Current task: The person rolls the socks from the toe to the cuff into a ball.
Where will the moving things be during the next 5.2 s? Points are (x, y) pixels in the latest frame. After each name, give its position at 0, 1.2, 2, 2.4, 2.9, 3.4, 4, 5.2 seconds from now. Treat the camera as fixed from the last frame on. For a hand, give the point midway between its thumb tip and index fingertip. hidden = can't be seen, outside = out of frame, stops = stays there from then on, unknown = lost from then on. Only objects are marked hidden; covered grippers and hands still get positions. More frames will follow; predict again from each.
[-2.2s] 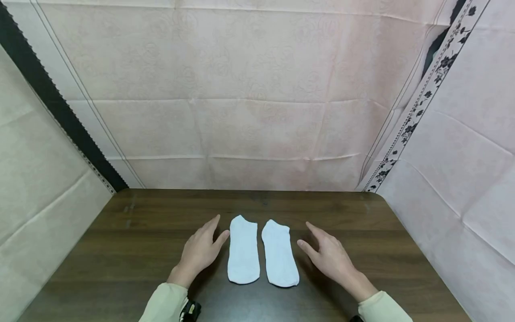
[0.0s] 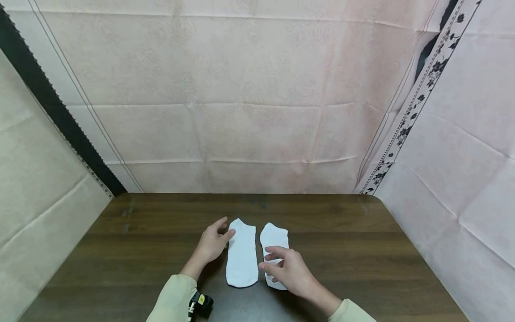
white ankle sock: (241, 254) (241, 254) (241, 254) (242, 254) (241, 257) (240, 256) (242, 252) (253, 243)
left hand: (229, 225) (234, 226) (235, 227) (235, 225) (235, 225) (232, 226) (234, 219) (244, 211)
right hand: (260, 257) (249, 272) (250, 279) (250, 280) (250, 278) (251, 276) (252, 276) (252, 268)

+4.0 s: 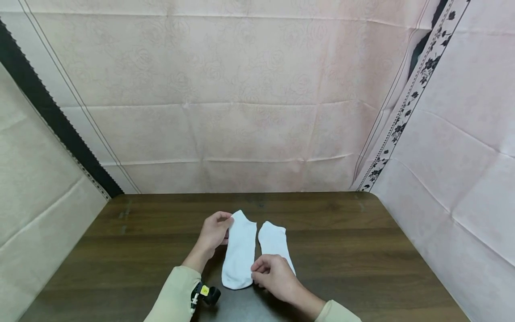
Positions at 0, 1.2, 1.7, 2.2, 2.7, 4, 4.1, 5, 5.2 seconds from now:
white ankle sock: (240, 250) (251, 242) (257, 244) (265, 247) (272, 249) (275, 250) stops
left hand: (231, 218) (242, 210) (245, 209) (253, 212) (258, 214) (260, 218) stops
right hand: (251, 274) (250, 267) (261, 264) (270, 263) (276, 263) (284, 261) stops

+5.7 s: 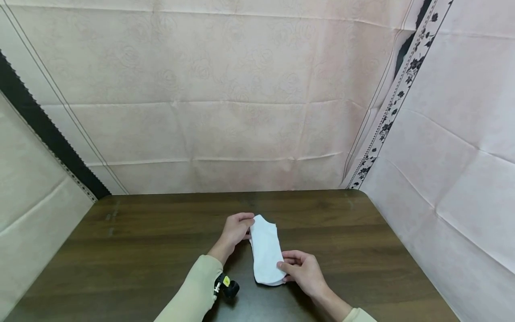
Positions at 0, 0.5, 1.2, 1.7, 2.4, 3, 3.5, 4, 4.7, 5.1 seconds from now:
left hand: (252, 218) (248, 219) (259, 247) (262, 274) (264, 283) (265, 286) (266, 286) (265, 285) (265, 280) (266, 279)
right hand: (277, 260) (278, 262) (280, 264) (273, 276) (272, 281) (273, 282) (273, 281) (272, 279) (271, 283) (270, 279)

